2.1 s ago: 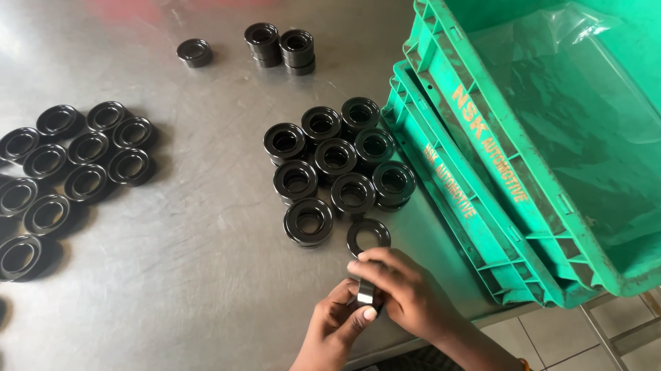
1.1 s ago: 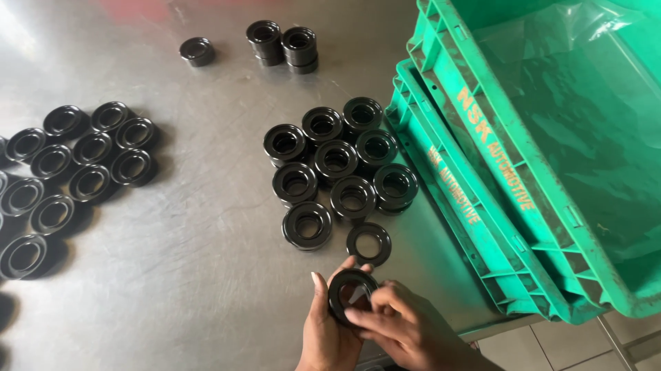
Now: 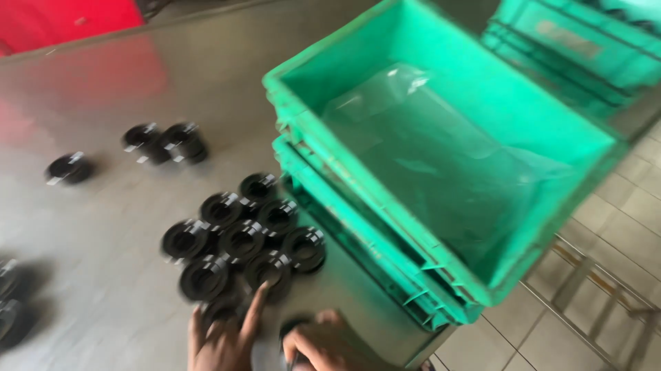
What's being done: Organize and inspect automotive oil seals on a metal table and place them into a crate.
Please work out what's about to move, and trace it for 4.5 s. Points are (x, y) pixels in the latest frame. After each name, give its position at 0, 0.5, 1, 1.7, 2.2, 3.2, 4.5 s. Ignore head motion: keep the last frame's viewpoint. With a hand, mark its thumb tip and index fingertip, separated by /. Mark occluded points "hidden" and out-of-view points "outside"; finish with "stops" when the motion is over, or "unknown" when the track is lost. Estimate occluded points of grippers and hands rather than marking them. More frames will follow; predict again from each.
black oil seal: (297, 334) (448, 212) (460, 224) (460, 224) (460, 224) hidden hidden
black oil seal: (297, 343) (446, 221) (450, 233) (450, 233) (450, 233) hidden hidden
stack of black oil seals: (221, 317) (315, 254) (414, 188) (413, 195) (413, 195) (413, 195) hidden
stack of black oil seals: (268, 274) (268, 274) (268, 274) (267, 266) (266, 261) (456, 114) hidden
stack of black oil seals: (304, 249) (304, 249) (304, 249) (306, 241) (307, 235) (484, 189) hidden
stack of black oil seals: (205, 278) (205, 278) (205, 278) (205, 278) (205, 278) hidden (215, 258)
stack of black oil seals: (277, 216) (277, 216) (277, 216) (277, 216) (277, 216) hidden (295, 202)
left hand: (240, 333)/(263, 278) (287, 291)/(288, 264) (430, 211)/(436, 180) (332, 233)/(339, 197) (283, 277)/(277, 226) (465, 143)/(476, 78) (243, 278)/(229, 238)
right hand: (301, 360)/(297, 352) (438, 225)/(442, 188) (537, 244)/(515, 209) (355, 328)/(343, 301) (302, 264)/(280, 220) (475, 183)/(466, 155) (287, 232)/(267, 175)

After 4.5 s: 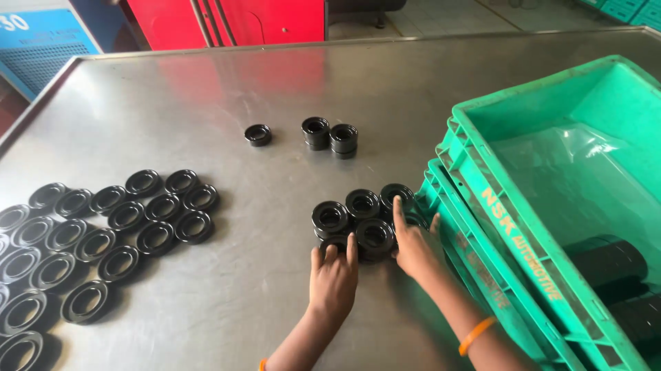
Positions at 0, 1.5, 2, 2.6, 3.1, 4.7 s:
stack of black oil seals: (333, 248) outside hidden hidden hidden hidden
stack of black oil seals: (412, 227) outside hidden hidden hidden hidden
stack of black oil seals: (374, 237) (374, 237) (374, 237) (370, 263) hidden hidden
left hand: (346, 275)/(348, 235) outside (339, 259)/(322, 213) (331, 244)/(343, 199) (338, 216)/(345, 195) (375, 191)/(373, 168)
right hand: (395, 251)/(399, 194) outside (400, 317)/(397, 287) (356, 287)/(350, 248) outside (449, 307)/(455, 273)

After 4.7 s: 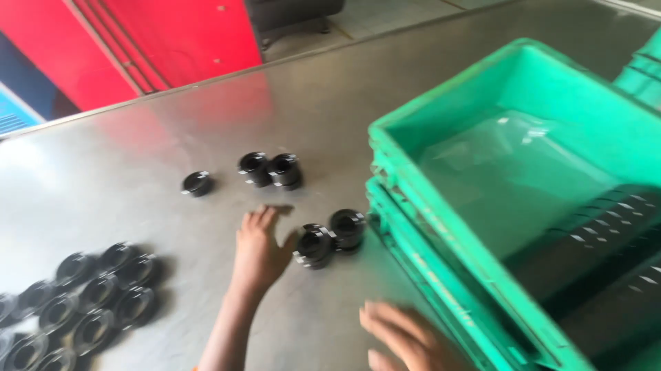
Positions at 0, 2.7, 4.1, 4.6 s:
left hand: (303, 232)/(296, 208) (448, 243)/(439, 196) (94, 240)/(72, 230) (109, 297)/(107, 278)
right hand: (391, 352)/(391, 314) outside/(483, 316) (109, 281)/(112, 253) (115, 363)/(131, 331)

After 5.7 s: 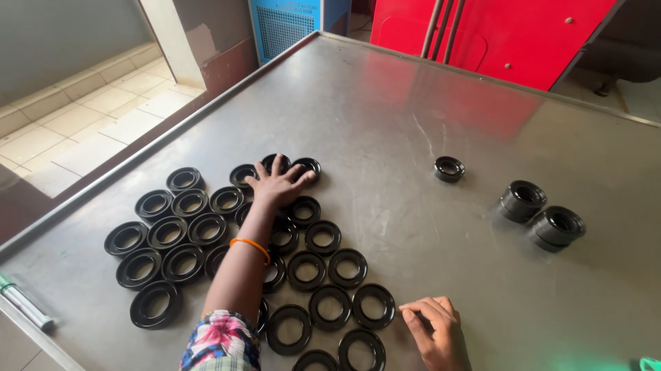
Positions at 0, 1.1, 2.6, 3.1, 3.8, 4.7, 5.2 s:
black oil seal: hidden (374, 303) (374, 303) (374, 303) (374, 303) (468, 353) outside
left hand: (313, 178)/(299, 164) outside outside outside outside outside/(454, 362) outside
right hand: (406, 310)/(404, 310) outside outside outside outside outside outside

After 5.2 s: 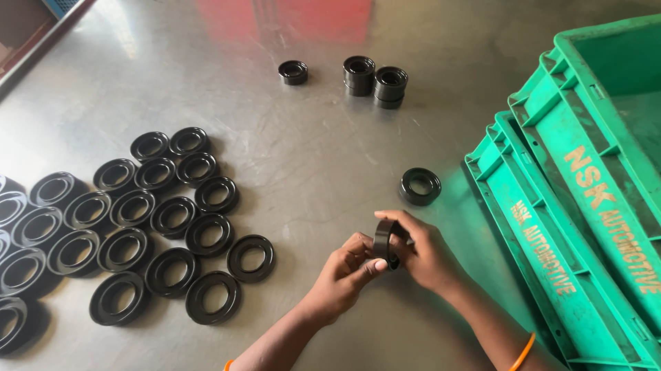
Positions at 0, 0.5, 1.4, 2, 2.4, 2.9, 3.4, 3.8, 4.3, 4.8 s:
black oil seal: (385, 244) (385, 250) (364, 240) (356, 254) (415, 189) (426, 185) (432, 181) stops
black oil seal: (251, 258) (251, 258) (251, 258) (251, 258) (255, 265) (297, 244) (382, 255) (385, 263) (387, 257) (385, 252)
left hand: (383, 263)/(386, 258) (385, 269)/(387, 262) (337, 230)/(367, 236) (325, 229)/(357, 238) (273, 235)/(251, 252) (314, 259)/(301, 247) (382, 270)/(385, 260) (386, 278)/(391, 270) (390, 280)/(393, 272) (386, 275)/(390, 266)
right hand: (389, 239)/(377, 221) (391, 241)/(375, 223) (381, 245)/(373, 238) (344, 289)/(333, 257) (398, 216)/(415, 213) (407, 206)/(426, 196) (389, 246)/(375, 229) (394, 254)/(374, 229) (392, 256)/(378, 232) (388, 249)/(377, 226)

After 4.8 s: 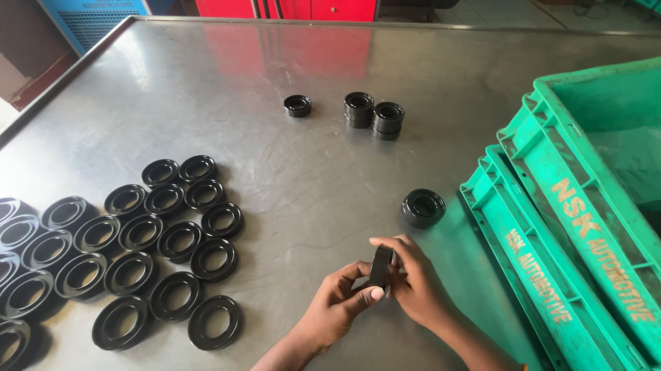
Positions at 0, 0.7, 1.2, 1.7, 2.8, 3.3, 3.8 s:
black oil seal: (381, 270) (381, 269) (360, 263) (354, 281) (429, 238) stops
black oil seal: (214, 259) (214, 259) (214, 259) (214, 259) (360, 251) (387, 272) (384, 273)
left hand: (382, 291)/(385, 283) (384, 293)/(384, 286) (338, 255)/(367, 260) (314, 250)/(365, 255) (349, 268)/(343, 258) (389, 297)/(390, 290) (388, 296)/(388, 287)
right hand: (383, 268)/(373, 246) (385, 278)/(370, 248) (372, 268)/(367, 254) (376, 301)/(366, 268) (394, 254)/(392, 237) (395, 279)/(376, 248) (394, 272)/(376, 243)

